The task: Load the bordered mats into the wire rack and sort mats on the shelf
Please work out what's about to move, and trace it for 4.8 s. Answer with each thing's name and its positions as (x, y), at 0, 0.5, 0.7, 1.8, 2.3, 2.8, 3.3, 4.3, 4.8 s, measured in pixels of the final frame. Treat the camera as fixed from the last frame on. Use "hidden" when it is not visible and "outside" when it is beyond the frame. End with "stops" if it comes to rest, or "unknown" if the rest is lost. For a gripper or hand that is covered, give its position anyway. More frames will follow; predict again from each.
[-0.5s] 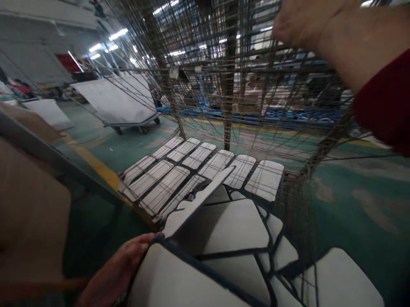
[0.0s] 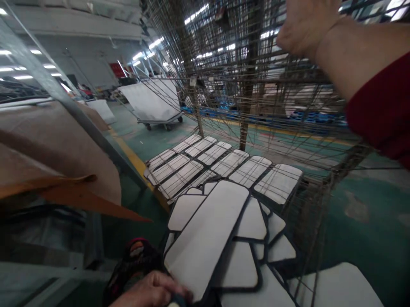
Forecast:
wire rack shelf: hidden (280, 59) (265, 59) (225, 79) (218, 55) (205, 39) (205, 39) (273, 43) (289, 28)
long white black-bordered mat: (215, 194) (226, 197) stops
large white black-bordered mat: (193, 266) (206, 298) (236, 250) (209, 228) (219, 241) (237, 232) (223, 224) hidden hidden

